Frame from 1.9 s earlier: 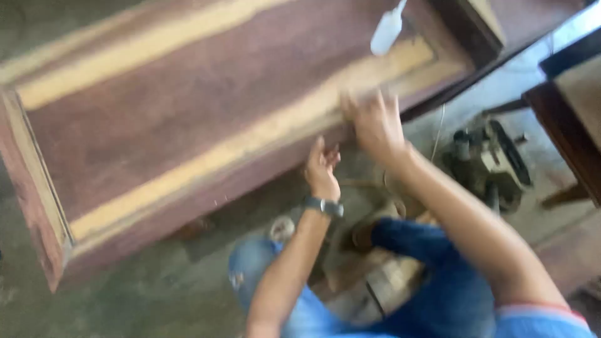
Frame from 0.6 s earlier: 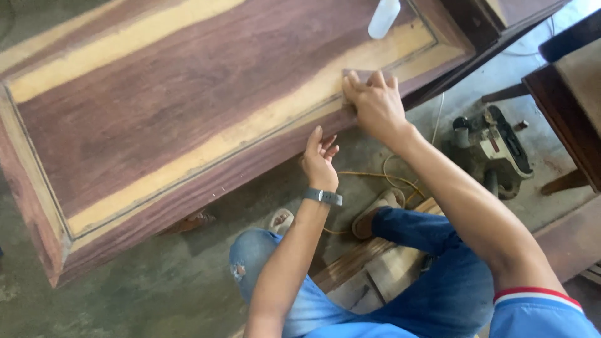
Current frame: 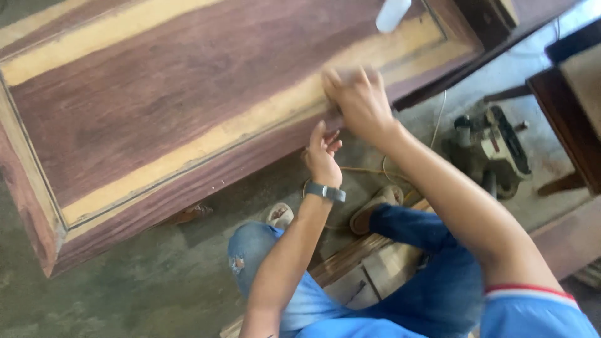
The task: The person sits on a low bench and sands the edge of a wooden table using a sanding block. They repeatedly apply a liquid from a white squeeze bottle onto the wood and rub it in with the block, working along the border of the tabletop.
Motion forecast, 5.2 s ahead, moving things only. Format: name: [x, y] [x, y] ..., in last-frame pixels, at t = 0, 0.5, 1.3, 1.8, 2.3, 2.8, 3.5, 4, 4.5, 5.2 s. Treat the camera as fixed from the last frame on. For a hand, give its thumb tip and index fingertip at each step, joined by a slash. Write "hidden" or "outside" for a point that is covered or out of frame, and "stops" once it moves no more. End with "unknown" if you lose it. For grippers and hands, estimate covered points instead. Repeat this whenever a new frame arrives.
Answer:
white squeeze bottle: [393, 12] [393, 12] [393, 12] [393, 12] [393, 12] [393, 12] [393, 12] [393, 12] [393, 12] outside
brown sandpaper block: [349, 80] [345, 77] [371, 81] [357, 111] [372, 79] [359, 87] [352, 81] [353, 109] [369, 110] [384, 99]
left hand: [322, 127]/[326, 125] [322, 124]/[327, 123] [320, 124]/[326, 124] [319, 124]/[324, 125] [320, 156]/[335, 152] [272, 121]/[273, 111] [292, 134]/[289, 110] [288, 126]/[281, 108] [383, 48]/outside [387, 15]/outside
right hand: [343, 105]/[325, 85] [337, 102]/[322, 82] [364, 104]/[347, 80] [363, 144]/[333, 114] [368, 100]/[357, 82] [354, 110]/[355, 104] [350, 101]/[332, 69] [364, 129]/[331, 113] [373, 137]/[344, 115] [380, 125]/[362, 105]

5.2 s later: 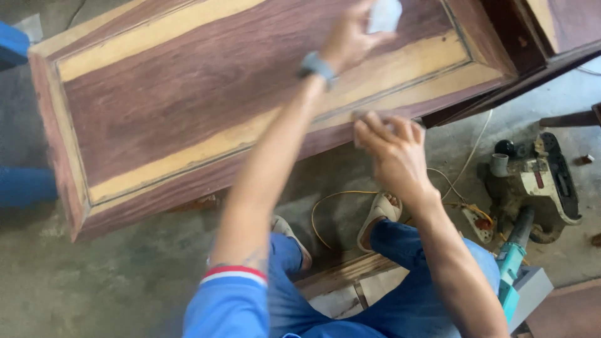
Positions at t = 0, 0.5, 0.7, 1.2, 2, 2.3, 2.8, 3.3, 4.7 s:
white squeeze bottle: [384, 16] [227, 84] [242, 100] [256, 108] [269, 109] [272, 110] [272, 110] [268, 113] [261, 118]
brown sandpaper block: [380, 125] [353, 121] [379, 99] [403, 73] stops
left hand: [398, 36]/[394, 9] [240, 91]/[223, 62] [250, 102]/[237, 78] [260, 109]/[260, 100] [269, 106]/[275, 102] [270, 107]/[277, 104] [265, 105]/[278, 105] [268, 112]/[273, 106] [249, 114]/[263, 110]
right hand: [374, 150]/[355, 128] [352, 144]/[333, 111] [373, 118]/[356, 91] [381, 84]/[381, 66] stops

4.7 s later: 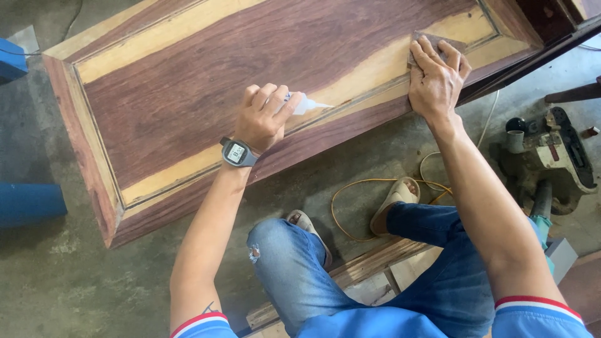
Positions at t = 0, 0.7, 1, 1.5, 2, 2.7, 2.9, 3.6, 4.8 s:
white squeeze bottle: [297, 102] [297, 102] [297, 101] [280, 86] [231, 64] [242, 68] [239, 68] [242, 60] [245, 67]
brown sandpaper block: [436, 52] [437, 51] [436, 51] [415, 100] [364, 128] [365, 110] [366, 105] [369, 105] [371, 97]
left hand: [283, 100]/[298, 95] [283, 97]/[297, 93] [283, 97]/[297, 91] [278, 90]/[277, 79] [237, 70]/[223, 56] [248, 76]/[236, 62] [245, 77]/[235, 62] [255, 74]/[230, 53] [333, 136]/[342, 132]
right hand: [414, 64]/[411, 44] [415, 65]/[411, 45] [415, 64]/[410, 44] [405, 109]/[395, 90] [369, 162]/[341, 128] [377, 132]/[342, 104] [374, 132]/[341, 107] [375, 133]/[347, 107] [359, 125]/[346, 95]

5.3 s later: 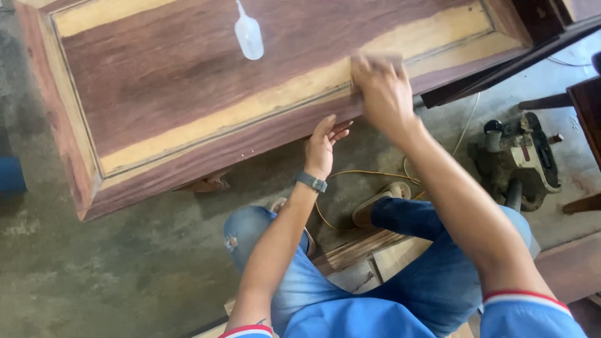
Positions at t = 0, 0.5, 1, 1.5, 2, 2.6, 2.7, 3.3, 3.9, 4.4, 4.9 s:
brown sandpaper block: [377, 70] [376, 51] [380, 91] [381, 79] [382, 98] [386, 59] [379, 81] [381, 70] [368, 89] [367, 94] [368, 81]
right hand: [372, 88]/[355, 58] [366, 61]/[354, 37] [368, 112]/[352, 89] [373, 111]/[354, 79] [369, 143]/[358, 98] [390, 92]/[360, 61] [392, 114]/[355, 89] [370, 100]/[352, 69] [351, 119]/[340, 86] [362, 128]/[342, 97] [357, 110]/[336, 87]

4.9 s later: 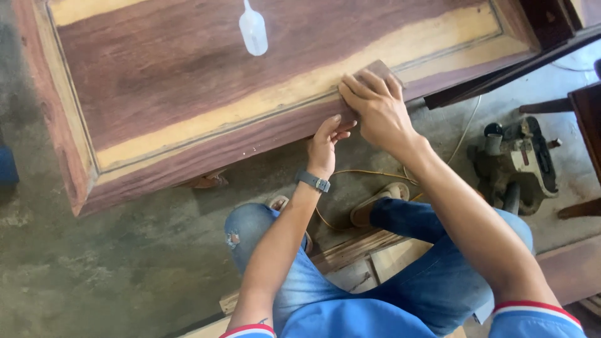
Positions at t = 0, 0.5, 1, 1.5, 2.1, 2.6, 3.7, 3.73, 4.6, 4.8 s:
brown sandpaper block: [375, 82] [396, 43] [380, 67] [378, 83] [372, 95] [379, 107] [376, 92] [370, 81] [371, 71] [376, 92]
right hand: [362, 111]/[342, 86] [391, 34]/outside [405, 89]/[376, 66] [372, 97]/[355, 76] [367, 115]/[346, 91] [361, 127]/[348, 101] [357, 115]/[346, 91] [355, 109]/[344, 83] [350, 95]/[338, 70] [360, 120]/[347, 95]

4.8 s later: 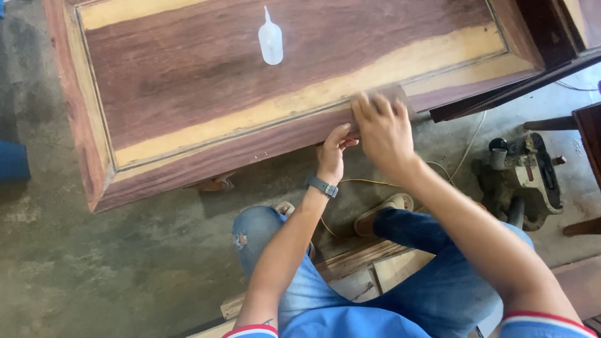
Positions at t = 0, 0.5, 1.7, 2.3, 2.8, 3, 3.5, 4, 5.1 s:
white squeeze bottle: [270, 42] [270, 42] [271, 40] [291, 61] [290, 76] [292, 79] [314, 86] [396, 101] [397, 106]
brown sandpaper block: [382, 101] [382, 81] [383, 97] [382, 74] [383, 86] [385, 80] [402, 40] stops
left hand: [348, 126]/[352, 127] [348, 125]/[352, 125] [284, 54]/[263, 31] [302, 75]/[284, 49] [300, 90]/[279, 60] [302, 92]/[284, 68] [332, 101]/[313, 79] [298, 78]/[304, 83] [212, 97]/[196, 84]
right hand: [367, 128]/[355, 104] [359, 105]/[350, 81] [366, 119]/[351, 90] [360, 97]/[353, 69] [366, 108]/[355, 80] [369, 100]/[358, 69] [387, 78]/[371, 27] [393, 108]/[407, 92] [399, 96]/[399, 104]

